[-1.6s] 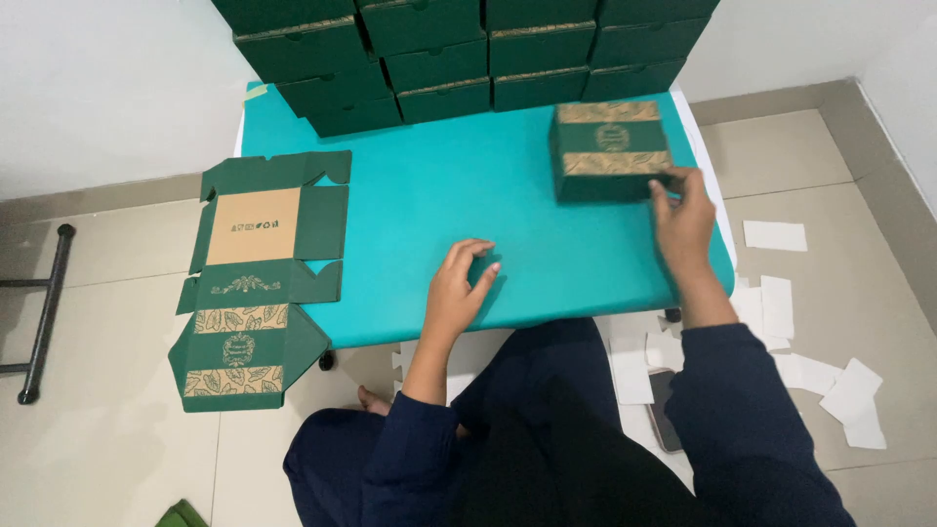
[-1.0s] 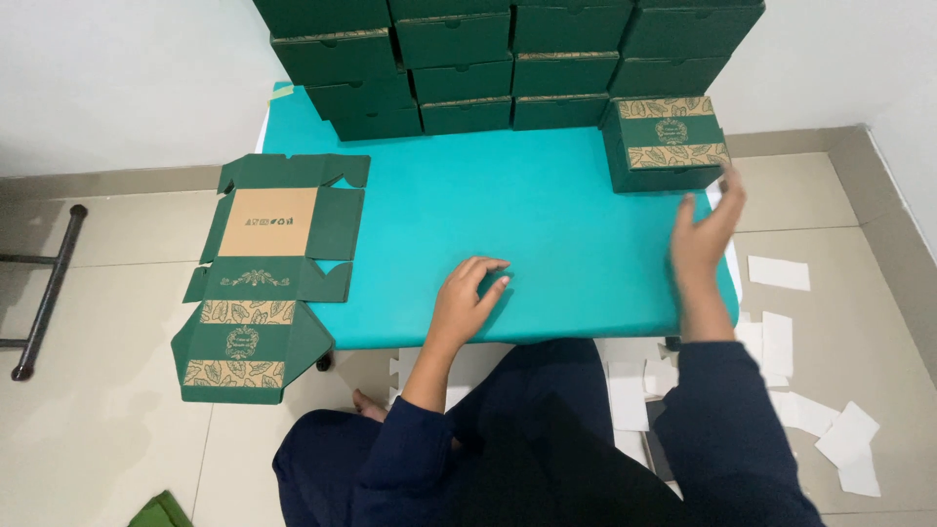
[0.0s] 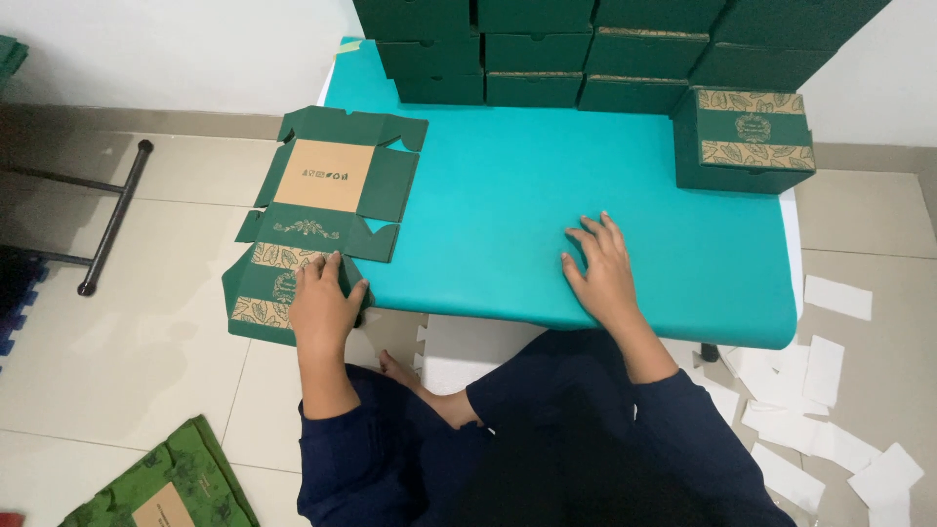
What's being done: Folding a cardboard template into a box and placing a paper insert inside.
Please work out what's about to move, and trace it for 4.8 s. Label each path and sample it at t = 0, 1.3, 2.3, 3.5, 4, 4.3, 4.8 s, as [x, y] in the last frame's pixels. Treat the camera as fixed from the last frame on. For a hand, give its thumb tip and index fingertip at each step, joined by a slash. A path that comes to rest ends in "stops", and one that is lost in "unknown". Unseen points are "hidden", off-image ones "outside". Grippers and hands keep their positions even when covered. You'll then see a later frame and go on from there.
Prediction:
green and brown cardboard box template: [315, 224] [443, 267] [577, 205] [575, 210] [571, 246] [585, 241] [584, 248]
left hand: [366, 285]/[335, 256] [386, 342]/[398, 333] [510, 321]/[531, 294] [538, 321]/[533, 261] [529, 348]/[541, 311] [550, 351]/[556, 327] [560, 343]/[558, 282]
right hand: [565, 254]/[568, 231] [523, 270]/[511, 250] [598, 341]/[586, 303] [574, 312]/[611, 269] [586, 348]/[567, 317] [615, 265]/[604, 254] [565, 324]/[582, 281]

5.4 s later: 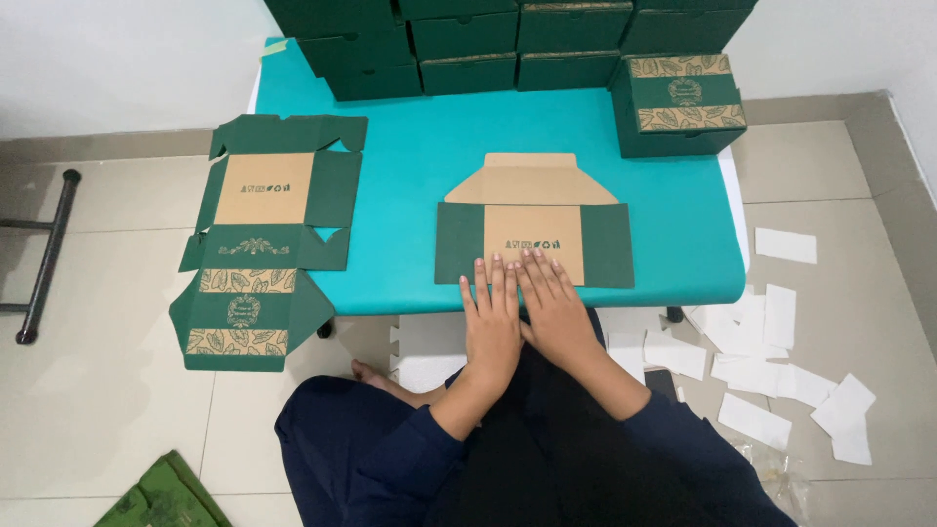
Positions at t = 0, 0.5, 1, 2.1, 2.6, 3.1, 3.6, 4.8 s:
green and brown cardboard box template: [533, 230] [526, 230] [532, 248] [518, 219] [523, 217] [522, 212] [586, 171] [517, 227]
left hand: [523, 314]/[511, 265] [473, 280]/[423, 229] [465, 307]/[444, 277] [524, 338]/[500, 283] [519, 340]/[505, 282] [515, 338]/[505, 278] [500, 316]/[492, 275] [388, 263]/[376, 228]
right hand: [511, 314]/[517, 260] [556, 287]/[586, 228] [568, 310]/[600, 259] [516, 304]/[522, 269] [562, 297]/[555, 270] [590, 216]/[592, 207] [558, 260]/[544, 234] [428, 319]/[428, 275]

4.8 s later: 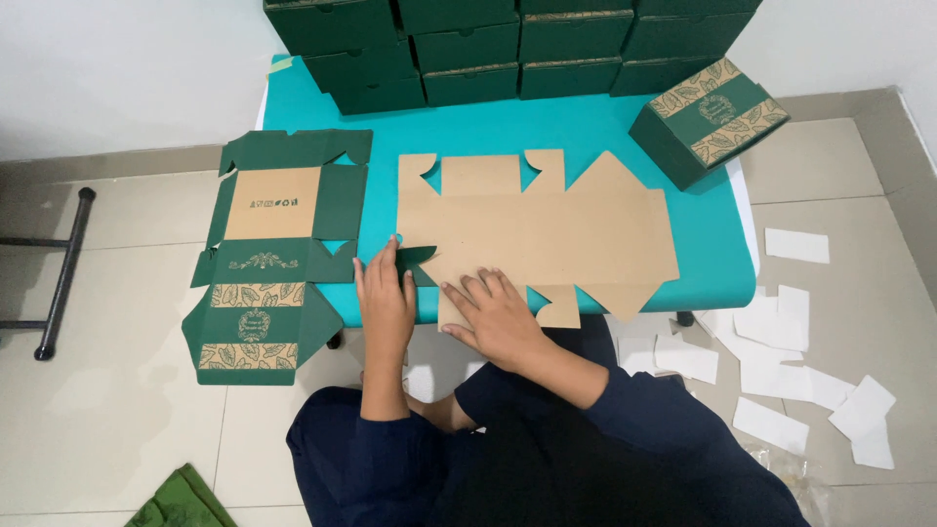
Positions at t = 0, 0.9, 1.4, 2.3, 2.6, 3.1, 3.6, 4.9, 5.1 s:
left hand: [406, 273]/[395, 238] [421, 312]/[420, 275] [445, 316]/[441, 275] [500, 329]/[484, 285] [533, 325]/[521, 271] [537, 337]/[536, 281] [538, 335]/[537, 283] [585, 339]/[575, 276] [579, 334]/[580, 277]
right hand: [445, 329]/[445, 285] [456, 344]/[438, 287] [480, 274]/[472, 257] [550, 333]/[513, 295] [563, 325]/[551, 302] [561, 268]/[567, 236] [553, 298]/[540, 283] [604, 277]/[613, 268] [586, 301]/[585, 282]

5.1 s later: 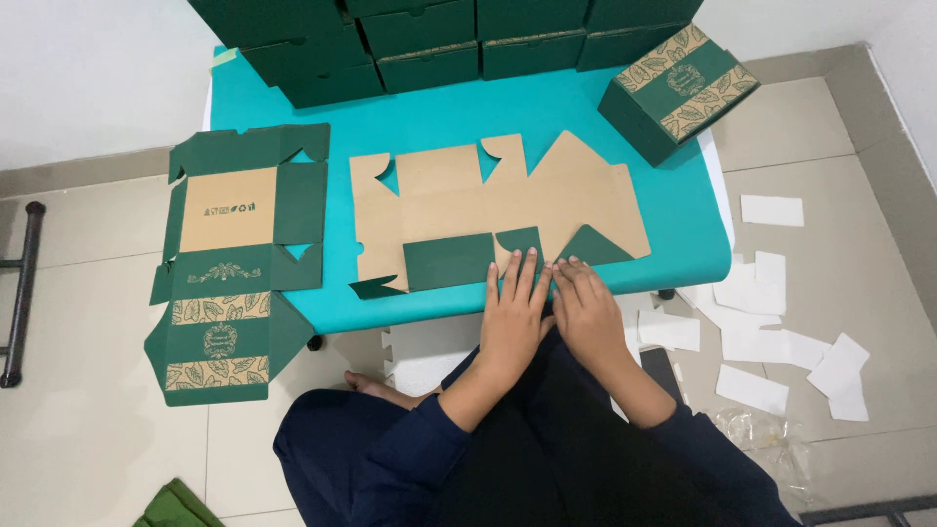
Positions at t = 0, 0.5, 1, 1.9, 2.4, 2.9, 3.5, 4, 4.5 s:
green and brown cardboard box template: [499, 215] [495, 215] [489, 226] [498, 209] [498, 207] [499, 206] [487, 227] [468, 260] [486, 230]
left hand: [554, 320]/[550, 262] [550, 323]/[545, 267] [516, 321]/[509, 287] [480, 334]/[489, 320] [476, 336]/[488, 322] [474, 336]/[486, 321] [438, 352]/[450, 340] [332, 289]/[322, 256] [394, 306]/[361, 277]
right hand: [556, 288]/[555, 269] [623, 237]/[625, 232] [626, 284]/[608, 275] [503, 337]/[496, 319] [512, 328]/[495, 289] [510, 325]/[492, 290] [551, 328]/[526, 275] [500, 328]/[487, 317] [480, 297]/[473, 278]

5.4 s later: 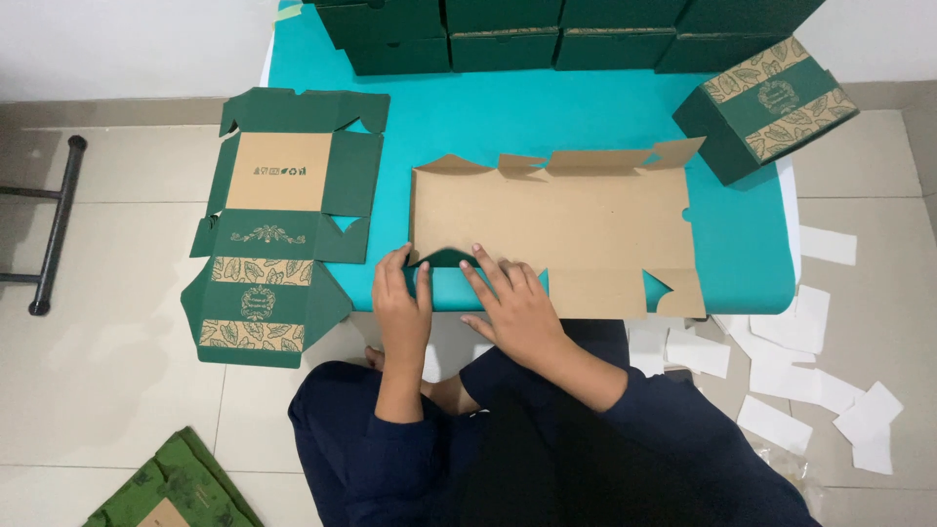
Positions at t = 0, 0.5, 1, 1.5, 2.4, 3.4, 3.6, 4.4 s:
left hand: [423, 264]/[409, 243] [423, 264]/[420, 264] [449, 280]/[440, 256] [464, 282]/[460, 249] [467, 282]/[460, 250] [539, 307]/[511, 257] [532, 308]/[510, 258] [544, 327]/[512, 256]
right hand: [462, 313]/[460, 262] [454, 313]/[472, 258] [464, 307]/[461, 259] [472, 311]/[483, 263] [535, 308]/[514, 283] [533, 263]/[527, 253] [520, 280]/[521, 258] [520, 296]/[551, 258]

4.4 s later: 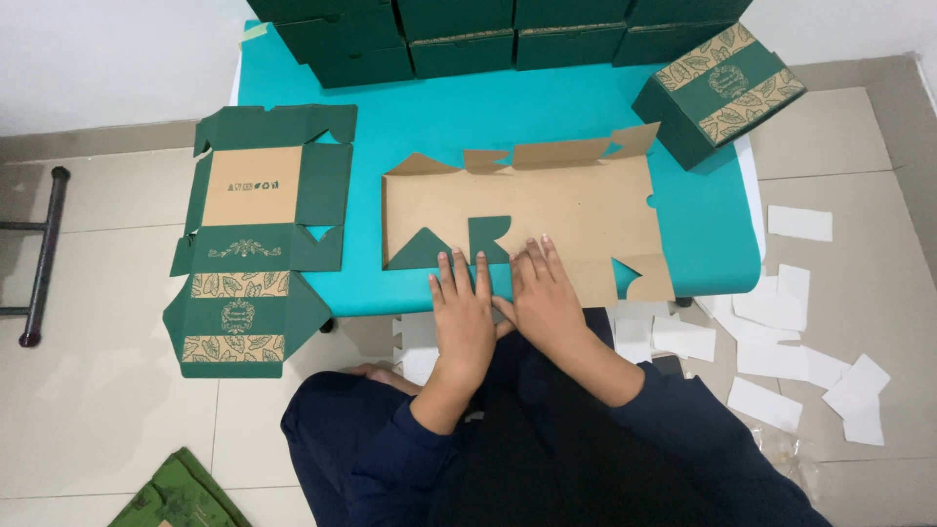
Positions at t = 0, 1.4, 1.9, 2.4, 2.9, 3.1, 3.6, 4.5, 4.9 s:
green and brown cardboard box template: [520, 217] [516, 209] [518, 206] [516, 203] [516, 202] [517, 201] [510, 198] stops
left hand: [516, 323]/[479, 256] [536, 320]/[519, 254] unknown
right hand: [488, 293]/[515, 254] [552, 271]/[549, 259] [630, 311]/[622, 254] [646, 251]/[679, 207] [649, 245]/[663, 230] [658, 250]/[666, 240] [607, 251]/[617, 234] [599, 231]/[602, 213] [596, 234]/[594, 211]

